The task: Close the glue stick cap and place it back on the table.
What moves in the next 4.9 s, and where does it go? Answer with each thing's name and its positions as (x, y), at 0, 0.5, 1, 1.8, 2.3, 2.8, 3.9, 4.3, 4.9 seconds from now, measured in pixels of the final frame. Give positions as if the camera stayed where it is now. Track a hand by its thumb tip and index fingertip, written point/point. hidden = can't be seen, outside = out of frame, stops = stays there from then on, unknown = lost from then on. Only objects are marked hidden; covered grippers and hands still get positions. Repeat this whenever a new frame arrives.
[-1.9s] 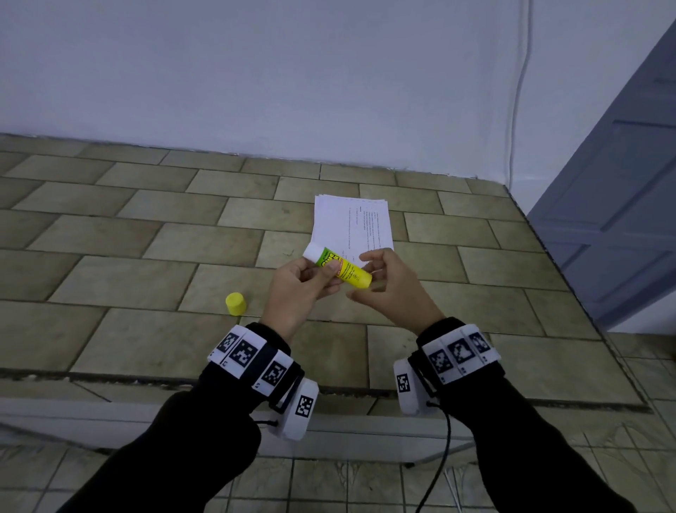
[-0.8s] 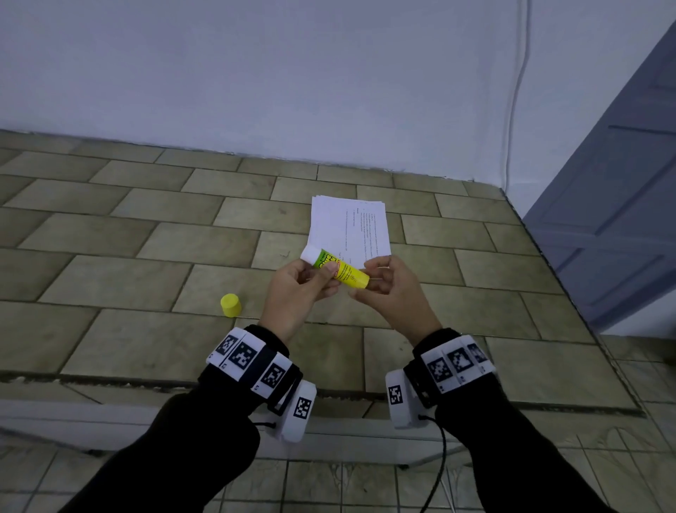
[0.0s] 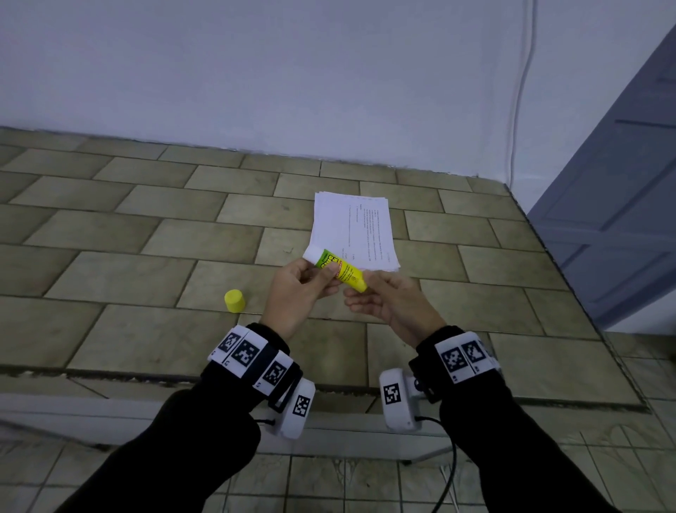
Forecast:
yellow glue stick: (337, 268) (336, 265) (337, 265) (335, 266) (347, 270) (369, 269) (359, 282) stops
yellow glue stick cap: (235, 300) (235, 300) (235, 300) (235, 300) (235, 300) (238, 306) (327, 267) (323, 268) (319, 273)
left hand: (332, 265)/(334, 265) (330, 262)/(333, 262) (331, 262)/(334, 265) (330, 260)/(331, 265) (345, 269)/(344, 266) (257, 289)/(230, 274) (331, 274)/(332, 262) (324, 248)/(314, 276) (322, 253)/(313, 276)
right hand: (362, 276)/(353, 280) (365, 270)/(356, 282) (361, 270)/(353, 282) (359, 281)/(359, 275) (353, 279)/(352, 273) (370, 280)/(374, 271) (361, 288)/(360, 278) (362, 284)/(357, 275) (359, 283)/(353, 276)

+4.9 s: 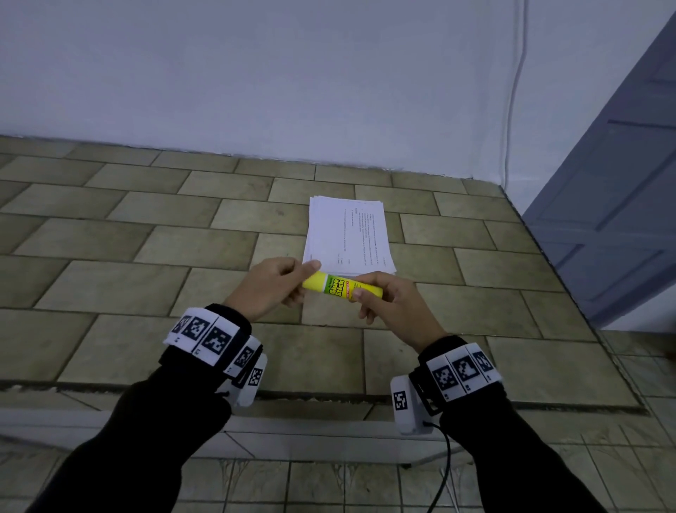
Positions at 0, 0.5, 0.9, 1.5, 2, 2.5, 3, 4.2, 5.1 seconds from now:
yellow glue stick: (350, 288) (351, 285) (350, 288) (355, 291) (349, 297) (355, 292) (358, 289) (356, 290) (393, 289)
yellow glue stick cap: (314, 281) (315, 275) (314, 277) (320, 280) (313, 287) (319, 282) (324, 280) (323, 282) (390, 268)
left hand: (317, 260)/(308, 283) (309, 251)/(309, 280) (324, 278)/(319, 258) (320, 282)/(318, 259) (325, 310)/(328, 272) (319, 298)/(322, 274) (320, 281)/(328, 279) (330, 281)/(331, 282) (324, 290)/(318, 272)
right hand: (354, 290)/(349, 283) (356, 287)/(350, 280) (355, 292)/(348, 282) (358, 295)/(354, 286) (353, 298)/(347, 291) (359, 293)/(353, 285) (363, 290)/(357, 283) (364, 286)/(354, 288) (385, 306)/(394, 295)

